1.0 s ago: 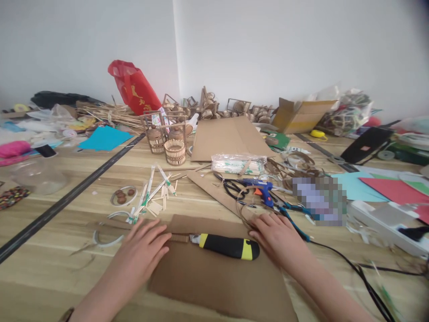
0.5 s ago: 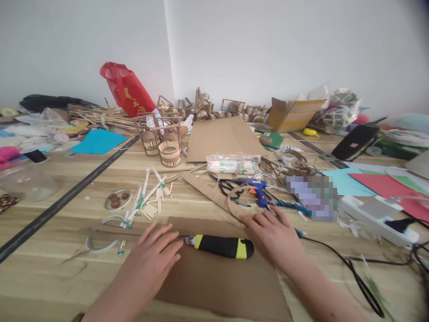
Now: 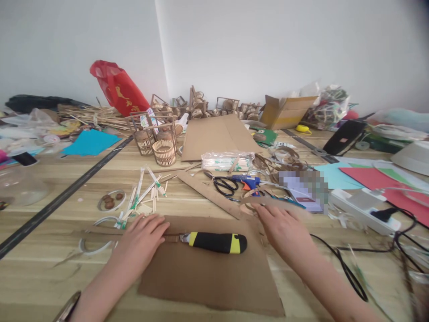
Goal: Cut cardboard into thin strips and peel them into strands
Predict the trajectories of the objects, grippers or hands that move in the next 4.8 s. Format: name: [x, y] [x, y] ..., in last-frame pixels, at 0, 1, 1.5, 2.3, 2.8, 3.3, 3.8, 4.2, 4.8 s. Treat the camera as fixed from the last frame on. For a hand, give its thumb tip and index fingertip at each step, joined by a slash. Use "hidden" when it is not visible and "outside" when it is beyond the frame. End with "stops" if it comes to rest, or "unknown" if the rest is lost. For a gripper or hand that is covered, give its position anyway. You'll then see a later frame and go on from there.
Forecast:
rectangular cardboard sheet: [211, 266] [211, 266] [211, 266] [214, 265] [231, 263] [235, 256] [234, 239] stops
wide cardboard strip: [211, 194] [211, 194] [211, 194] [211, 194] [216, 191] [215, 180] [241, 207] [229, 257] [230, 250]
narrow cardboard strip: [117, 235] [153, 231] [106, 240] [114, 242] stops
curled cardboard scrap: [268, 204] outside hidden hidden hidden hidden hidden hidden hidden
left hand: [160, 233]/[168, 226] [148, 232]/[154, 228] [146, 225]/[151, 223] [163, 287]/[174, 252] [181, 288]/[191, 252] [198, 271]/[198, 242] [202, 233]/[210, 237] [188, 240]/[198, 244] [196, 271]/[204, 248]
right hand: [265, 214]/[253, 206] outside unknown

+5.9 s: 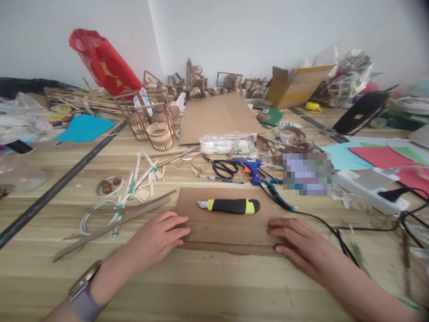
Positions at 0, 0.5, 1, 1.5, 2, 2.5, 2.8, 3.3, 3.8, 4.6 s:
left hand: [180, 236]/[190, 233] [169, 236]/[187, 236] [165, 235]/[186, 237] [164, 234]/[186, 236] [163, 237]/[187, 236] [161, 238]/[188, 237] [162, 238]/[189, 237] [161, 238]/[189, 237] [161, 238]/[189, 237] [181, 234]/[195, 240]
right hand: [275, 245]/[267, 238] [288, 249]/[278, 242] [289, 248]/[280, 245] [289, 247]/[280, 246] [287, 254]/[277, 244] [287, 248]/[279, 243] [288, 242]/[281, 242] stops

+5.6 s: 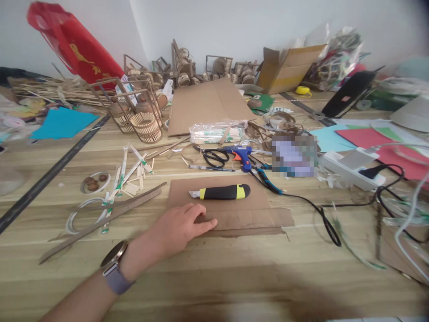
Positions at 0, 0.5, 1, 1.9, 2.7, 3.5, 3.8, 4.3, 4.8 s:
black and clear pen: [212, 169] [212, 169] [212, 169] [212, 169] [233, 160] [254, 239] [254, 240] [254, 240] [281, 237]
left hand: [192, 221]/[216, 221] [194, 221]/[216, 221] [195, 225]/[216, 222] [198, 227]/[215, 222] [197, 225]/[216, 222] [200, 226]/[213, 223] [200, 226]/[213, 223] [201, 226]/[213, 223] [200, 223]/[229, 222]

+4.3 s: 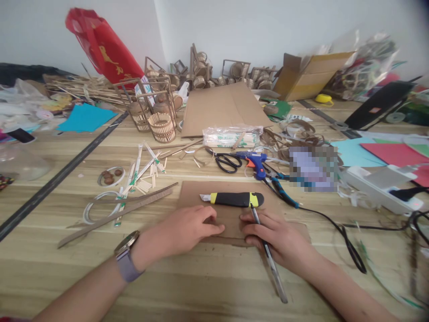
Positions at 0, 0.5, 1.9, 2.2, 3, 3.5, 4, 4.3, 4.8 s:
black and clear pen: [268, 253] [300, 254] [278, 257] [303, 255] [384, 266] [234, 286] [235, 277] [268, 250] [267, 250]
left hand: [210, 231]/[222, 229] [209, 227]/[239, 230] [224, 229]/[235, 236] [224, 224]/[250, 235] [221, 221]/[255, 233] [230, 225]/[254, 232] [218, 219]/[249, 232] [215, 223]/[237, 232] [205, 229]/[230, 231]
right hand: [249, 234]/[245, 235] [264, 224]/[251, 217] [243, 244]/[245, 250] [262, 243]/[264, 250] [333, 246]/[337, 258] [221, 268]/[204, 261] [234, 289]/[221, 291] [249, 236]/[245, 227] [249, 236]/[246, 231]

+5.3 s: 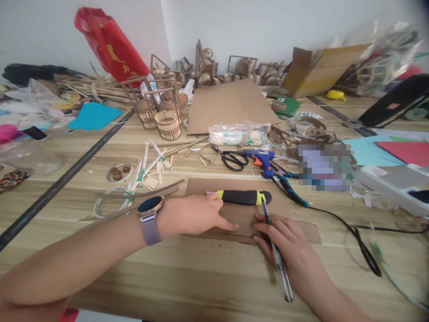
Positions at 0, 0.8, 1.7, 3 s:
black and clear pen: [276, 250] [219, 266] [237, 262] [218, 260]
right hand: [258, 234]/[253, 229] [198, 251]/[185, 245] [214, 246]/[203, 243] [202, 246]/[186, 242]

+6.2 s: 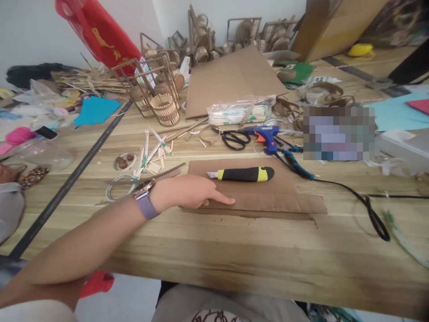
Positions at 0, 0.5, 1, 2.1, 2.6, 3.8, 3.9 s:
yellow and black utility knife: [241, 174] [241, 174] [241, 174] [239, 173] [252, 164] [283, 160] [282, 160]
black and clear pen: hidden hidden [358, 226] [246, 155] stops
wide cardboard strip: [251, 201] [251, 201] [251, 201] [251, 201] [251, 201] [250, 175] [250, 175]
left hand: [204, 196]/[235, 203] [204, 196]/[235, 203] [211, 211]/[234, 203] [214, 211]/[233, 202] [215, 209]/[233, 200] [214, 181]/[218, 172] [213, 181]/[218, 172]

